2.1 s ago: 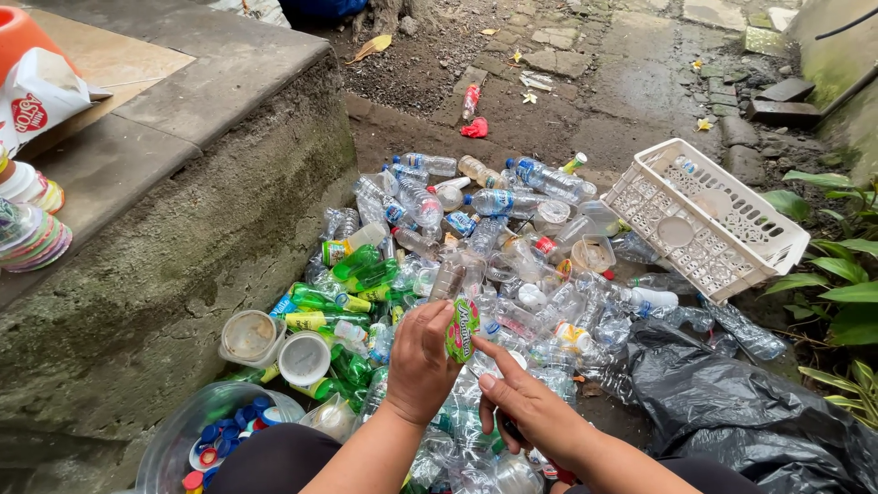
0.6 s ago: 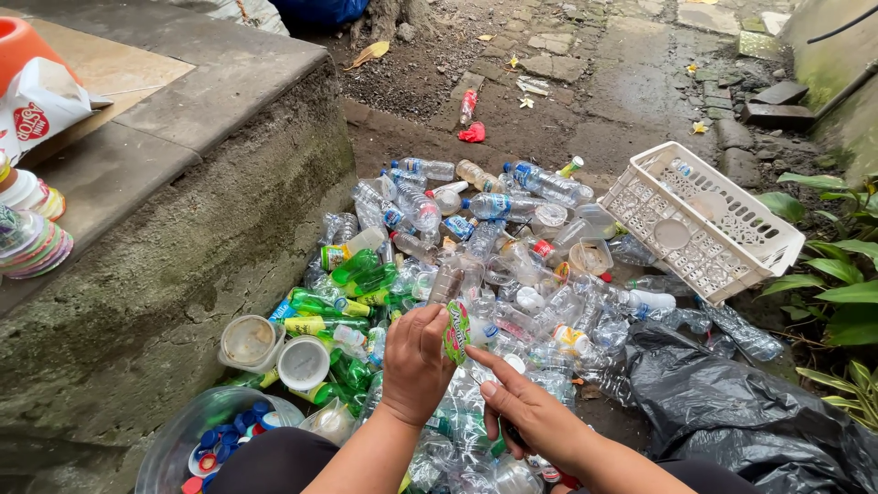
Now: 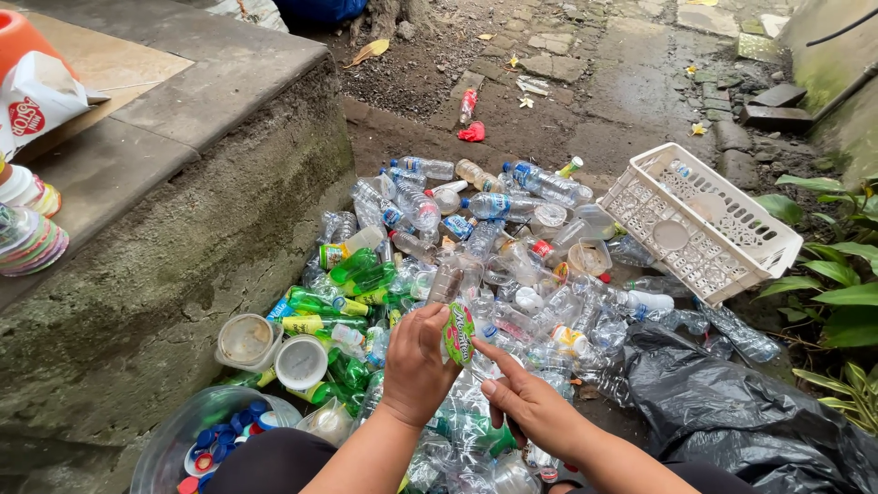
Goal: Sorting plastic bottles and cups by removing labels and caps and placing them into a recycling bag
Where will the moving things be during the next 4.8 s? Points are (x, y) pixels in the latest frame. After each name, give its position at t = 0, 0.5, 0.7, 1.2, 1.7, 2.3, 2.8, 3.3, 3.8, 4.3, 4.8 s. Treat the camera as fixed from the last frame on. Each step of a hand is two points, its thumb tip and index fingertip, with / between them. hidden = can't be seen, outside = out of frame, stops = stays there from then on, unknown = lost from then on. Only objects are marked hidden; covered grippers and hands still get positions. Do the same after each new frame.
clear cup with green and pink rim: (453, 335) (455, 336) (450, 334) (453, 342) (448, 337) (449, 341) (452, 347) (452, 354) (454, 353) (455, 349) (454, 345)
green printed film lid: (461, 335) (461, 337) (455, 333) (460, 341) (454, 334) (456, 340) (460, 346) (456, 352) (462, 352) (463, 346) (461, 342)
red utility knife: (513, 424) (495, 375) (495, 372) (508, 370) (506, 372) (511, 369) (511, 375) (513, 373) (515, 376) (505, 370) (498, 367)
left hand: (464, 349)/(448, 313) (463, 354)/(447, 316) (460, 352)/(440, 313) (464, 362)/(447, 317) (458, 353)/(435, 314) (465, 368)/(441, 323) (465, 378)/(444, 326) (461, 386)/(451, 334) (466, 387)/(456, 328) (466, 385)/(454, 323) (481, 371)/(455, 326)
right hand: (485, 383)/(470, 342) (489, 379)/(477, 341) (491, 378)/(480, 338) (491, 378)/(478, 343) (495, 378)/(480, 339) (500, 378)/(481, 342) (499, 384)/(478, 346) (513, 366)/(486, 347) (503, 383)/(484, 342) (501, 374)/(480, 351) (498, 373)/(478, 346)

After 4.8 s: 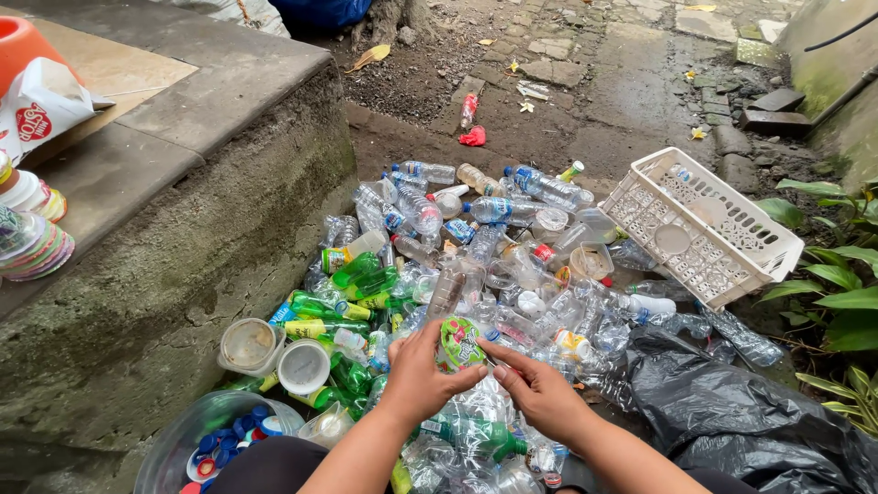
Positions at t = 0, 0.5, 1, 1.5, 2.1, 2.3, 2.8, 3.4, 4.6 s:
clear cup with green and pink rim: (456, 346) (452, 351) (450, 363) (454, 362) (457, 340) (457, 337) (445, 341) (451, 349) (435, 351)
green printed film lid: (462, 343) (457, 350) (454, 362) (456, 358) (468, 340) (463, 340) (472, 349) (466, 354) hidden
red utility knife: (499, 368) (529, 398) (579, 387) (527, 398) (540, 420) (519, 409) (546, 418) (527, 412) outside
left hand: (482, 372)/(457, 328) (461, 380)/(458, 344) (446, 380)/(457, 361) (452, 380)/(460, 361) (448, 338)/(447, 318) (485, 374)/(441, 313) (463, 372)/(444, 325) (467, 375)/(453, 325) (447, 377)/(446, 330)
right hand: (499, 374)/(479, 348) (508, 372)/(481, 352) (547, 337)/(521, 314) (508, 394)/(482, 354) (511, 363)/(488, 346) (499, 371)/(480, 353) (516, 368)/(494, 353) (502, 375)/(478, 357) outside

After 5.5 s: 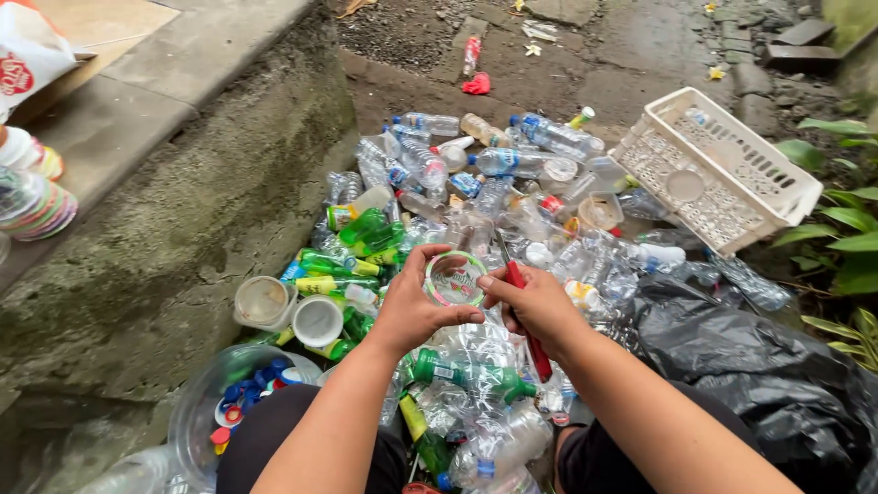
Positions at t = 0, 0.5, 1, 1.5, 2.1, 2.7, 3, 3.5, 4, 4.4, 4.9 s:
clear cup with green and pink rim: (456, 279) (471, 258) (489, 236) (493, 240) (516, 227) (492, 253) (485, 259) (482, 252) (485, 259) (486, 261) (469, 279)
red utility knife: (524, 305) (525, 275) (543, 254) (546, 257) (566, 255) (546, 265) (542, 270) (547, 270) (543, 270) (541, 270) (523, 279)
clear cup with green rim: hidden hidden (401, 287) (408, 282) (447, 249) (461, 252) (471, 260) (482, 255) (485, 261) (486, 263) (469, 281)
left hand: (487, 320)/(451, 252) (424, 260)/(406, 251) (402, 313)/(405, 304) (407, 315)/(409, 301) (432, 251)/(427, 255) (451, 254)/(444, 255) (451, 257)/(439, 259) (461, 255)/(451, 254) (466, 265)/(457, 262) (468, 264)/(455, 248) (466, 280)/(450, 257)
right hand: (487, 282)/(489, 280) (494, 259)/(498, 259) (510, 240)/(513, 240) (517, 244)/(520, 244) (537, 233)/(543, 236) (515, 257)/(520, 255) (508, 262)/(514, 259) (501, 262)/(510, 248) (504, 266)/(512, 252) (503, 267)/(512, 256) (484, 284)/(491, 271)

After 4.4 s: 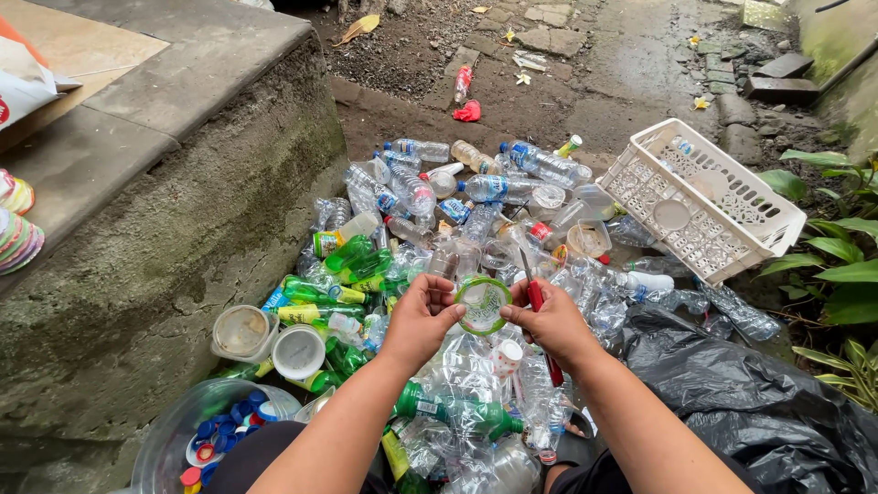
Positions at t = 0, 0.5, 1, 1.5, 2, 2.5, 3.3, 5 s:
clear cup with green and pink rim: (483, 305) (466, 325) (468, 334) (481, 317) (475, 305) (470, 324) outside hidden
red utility knife: (542, 316) (523, 326) (520, 326) (536, 324) (532, 322) (532, 333) (532, 297) (599, 307)
clear cup with green rim: (483, 307) (466, 327) (468, 335) (481, 319) (475, 307) (472, 322) outside hidden
left hand: (464, 308)/(451, 291) (462, 325)/(446, 301) (463, 323)/(449, 303) (462, 320)/(458, 308) (456, 305)/(450, 297) (448, 302)/(456, 298) outside unknown
right hand: (502, 312)/(511, 300) (482, 331)/(489, 316) (483, 333)/(487, 320) (501, 316)/(507, 311) (493, 315)/(505, 299) (499, 324)/(500, 304) (510, 307)/(502, 303) (585, 269)/(577, 269)

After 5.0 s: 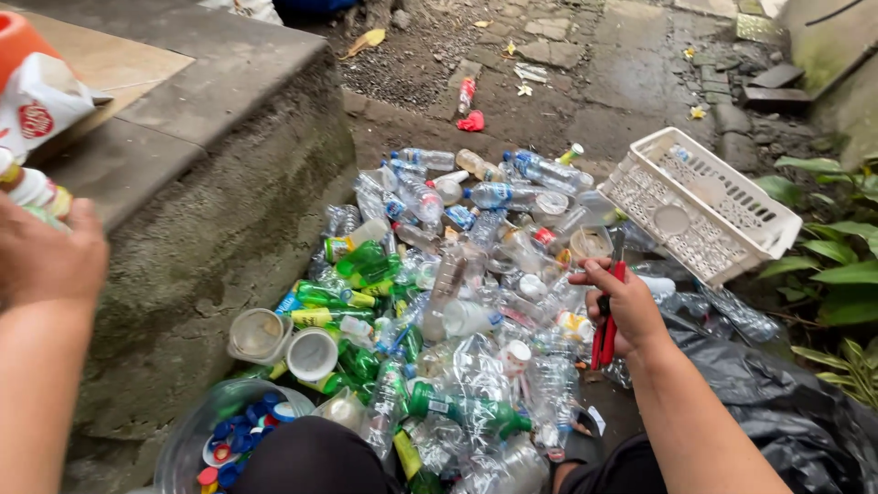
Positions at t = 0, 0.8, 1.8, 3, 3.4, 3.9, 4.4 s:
red utility knife: (609, 302) (534, 329) (568, 326) (561, 349) (532, 326) (536, 338) (531, 335)
stack of translucent plastic cups: (464, 318) (464, 318) (508, 298) (500, 325) (478, 316) (479, 325) (483, 332)
right hand: (594, 265)/(586, 265) (520, 333)/(520, 331) (540, 290)/(532, 294) (538, 324)/(535, 315) (527, 334)/(511, 302) (521, 343)/(509, 315) (523, 339)/(508, 315)

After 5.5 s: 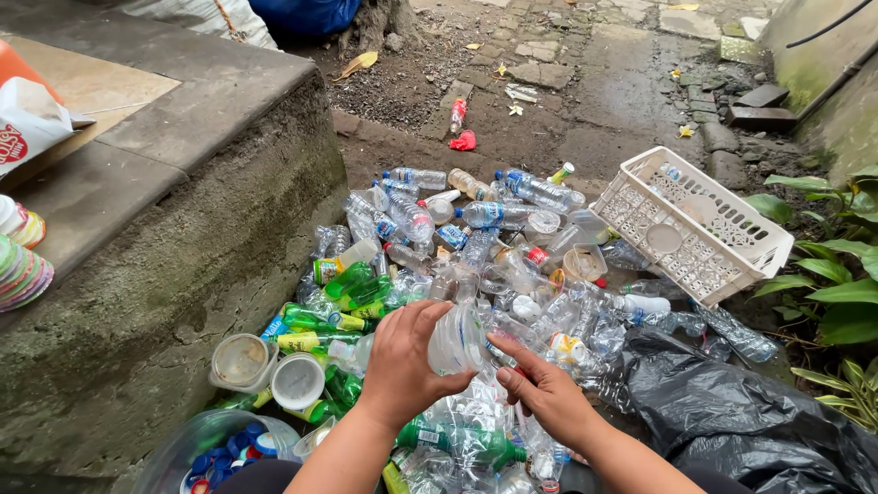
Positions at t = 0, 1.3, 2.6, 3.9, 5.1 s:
stack of translucent plastic cups: (457, 342) (461, 344) (464, 352) (462, 359) (456, 353)
left hand: (465, 373)/(448, 306) (478, 375)/(449, 314) (489, 392)/(456, 319) (477, 390)/(470, 328) (473, 383)/(464, 323)

